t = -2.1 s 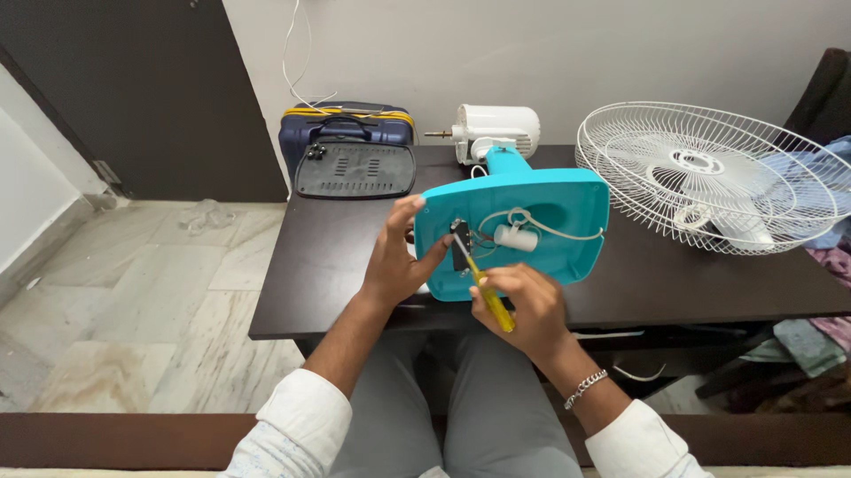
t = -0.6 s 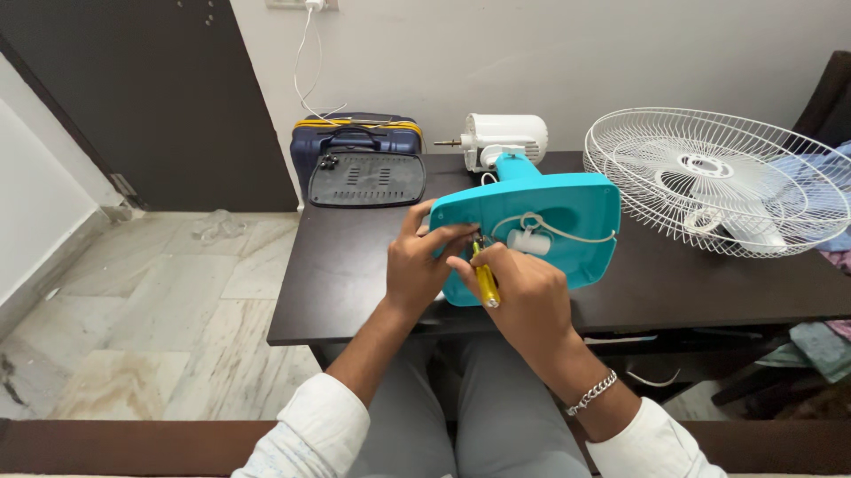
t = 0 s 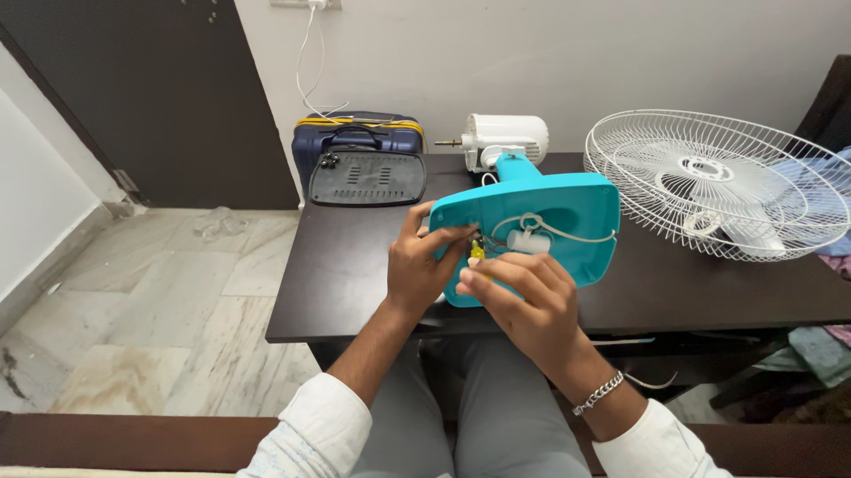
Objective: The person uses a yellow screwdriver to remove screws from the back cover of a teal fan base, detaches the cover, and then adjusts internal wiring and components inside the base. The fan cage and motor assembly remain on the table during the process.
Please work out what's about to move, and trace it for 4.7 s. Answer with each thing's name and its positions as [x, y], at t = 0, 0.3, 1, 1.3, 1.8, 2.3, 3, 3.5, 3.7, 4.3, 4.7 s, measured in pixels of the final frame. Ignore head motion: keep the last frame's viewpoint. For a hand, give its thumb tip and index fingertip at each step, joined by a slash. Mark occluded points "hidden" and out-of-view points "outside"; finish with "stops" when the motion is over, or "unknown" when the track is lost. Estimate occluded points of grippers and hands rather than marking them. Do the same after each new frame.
yellow screwdriver: [476, 255] [482, 264] [471, 278] [474, 268] [484, 265] [477, 262] [475, 269] [473, 272] [477, 271] [480, 273] [474, 262]
right hand: [464, 288]/[464, 274] [464, 289]/[458, 279] [448, 305]/[445, 296] [458, 303]/[451, 296] [466, 300]/[469, 287] [471, 303]/[462, 294] [458, 310]/[453, 307] [452, 304]/[450, 297] [459, 297]/[456, 295] stops

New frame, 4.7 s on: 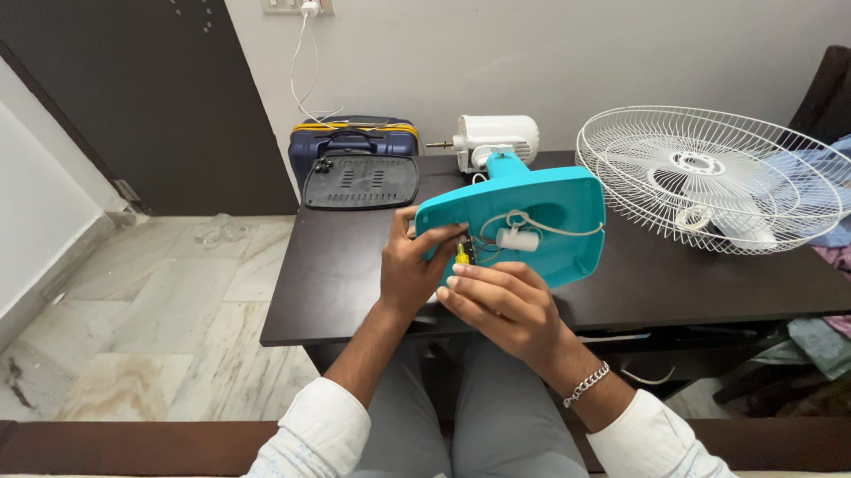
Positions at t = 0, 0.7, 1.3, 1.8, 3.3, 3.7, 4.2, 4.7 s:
right hand: [448, 299]/[442, 294] [453, 298]/[443, 295] [449, 300]/[441, 304] [460, 296]/[456, 294] [448, 301]/[451, 303] [466, 289]/[458, 290] [458, 288]/[460, 294] [452, 298]/[450, 302]

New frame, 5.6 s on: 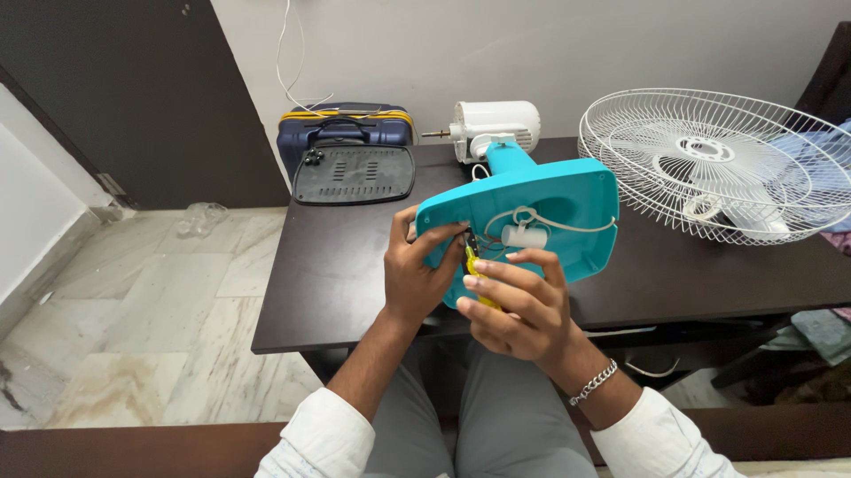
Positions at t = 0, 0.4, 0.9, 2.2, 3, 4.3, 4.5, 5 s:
yellow screwdriver: [472, 267] [474, 259] [472, 260] [470, 260] [498, 283] [475, 285] stops
small metal screw: hidden hidden hidden hidden [472, 233] [376, 196] [370, 190] hidden
left hand: [465, 237]/[461, 224] [465, 239]/[464, 220] [465, 239]/[462, 223] [465, 240]/[463, 225] [467, 241]/[461, 226] [375, 198]/[370, 190] [372, 194]/[368, 188] [363, 195]/[359, 186]
right hand: [461, 303]/[463, 308] [469, 291]/[474, 297] [462, 290]/[465, 298] [453, 303]/[462, 306] [479, 304]/[499, 309] [477, 285]/[471, 269] [475, 294]/[467, 276] [480, 293]/[474, 276]

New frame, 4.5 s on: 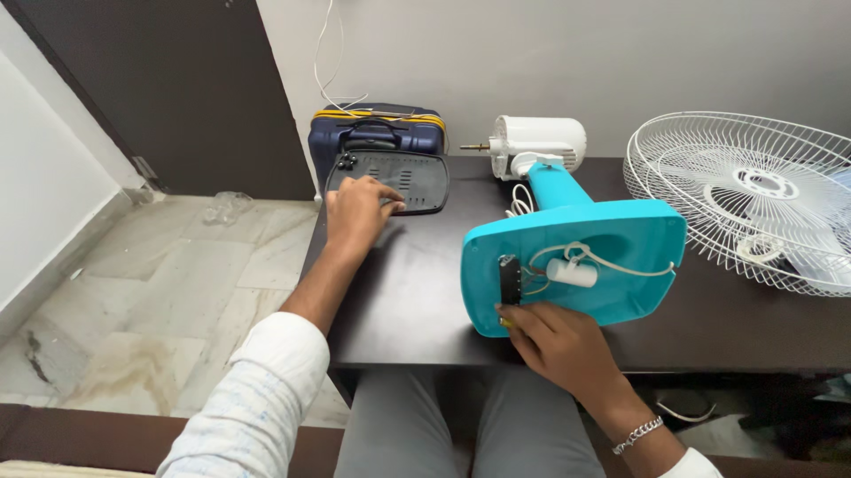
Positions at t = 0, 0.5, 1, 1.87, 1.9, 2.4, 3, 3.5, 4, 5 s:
yellow screwdriver: [505, 321] [509, 320] [596, 341] [561, 363] [563, 362] [549, 376] [541, 377] [534, 378] [528, 383] [535, 370]
left hand: [403, 208]/[400, 201] [394, 207]/[390, 198] [440, 259]/[427, 236] [513, 322]/[508, 274] [513, 324]/[509, 276] [513, 325]/[513, 282] [512, 325]/[515, 289] [509, 326]/[513, 297] [512, 329]/[515, 321] [514, 330]/[515, 320]
right hand: [509, 327]/[502, 308] [513, 326]/[509, 308] [562, 338]/[582, 318] [544, 356]/[557, 353] [543, 357]/[558, 354] [532, 361]/[553, 371] [522, 362]/[545, 372] [516, 365]/[546, 377] [511, 365]/[528, 371] [525, 394]/[518, 383]

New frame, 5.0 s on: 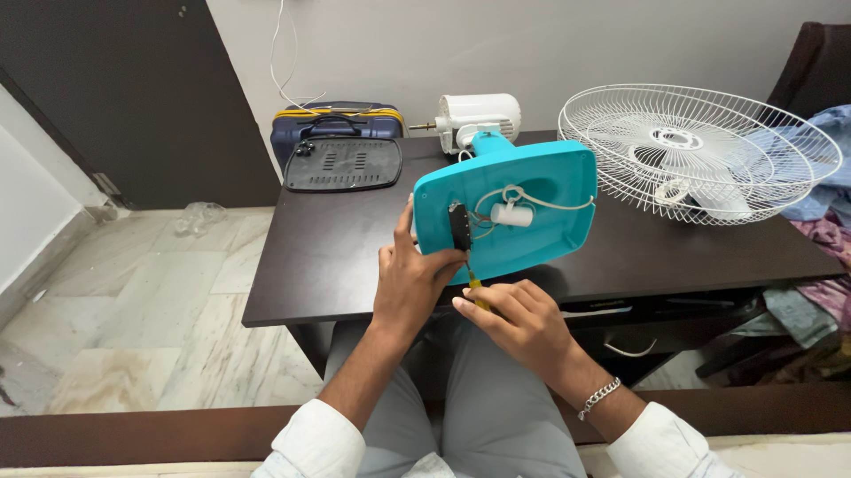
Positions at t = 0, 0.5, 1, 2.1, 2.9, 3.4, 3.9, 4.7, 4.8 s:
right hand: [471, 313]/[461, 299] [467, 315]/[459, 299] [469, 321]/[448, 313] [464, 321]/[469, 320] [473, 321]/[471, 318] [473, 317]/[463, 312] [477, 322]/[469, 324] [470, 323]/[467, 310] [473, 325]/[466, 310]

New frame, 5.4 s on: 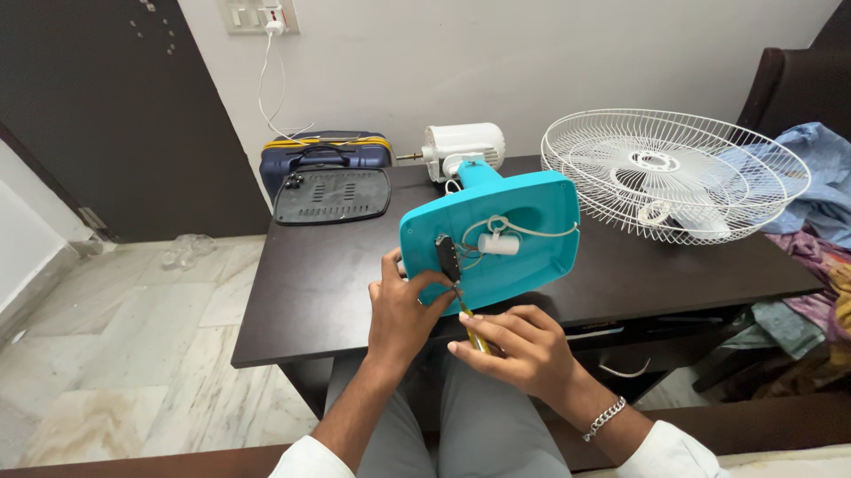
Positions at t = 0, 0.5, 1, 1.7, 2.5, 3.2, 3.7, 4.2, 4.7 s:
left hand: [456, 298]/[447, 285] [455, 298]/[446, 285] [456, 297]/[447, 285] [457, 297]/[446, 287] [463, 320]/[459, 293] [471, 330]/[482, 319] [464, 328]/[468, 320] [466, 330]/[469, 321] [460, 331]/[481, 322]
right hand: [465, 348]/[452, 346] [454, 350]/[452, 347] [467, 356]/[450, 352] [471, 354]/[464, 349] [462, 352]/[468, 342] [537, 245]/[590, 198] [553, 225]/[557, 222] [548, 230]/[555, 220] [548, 235]/[555, 221]

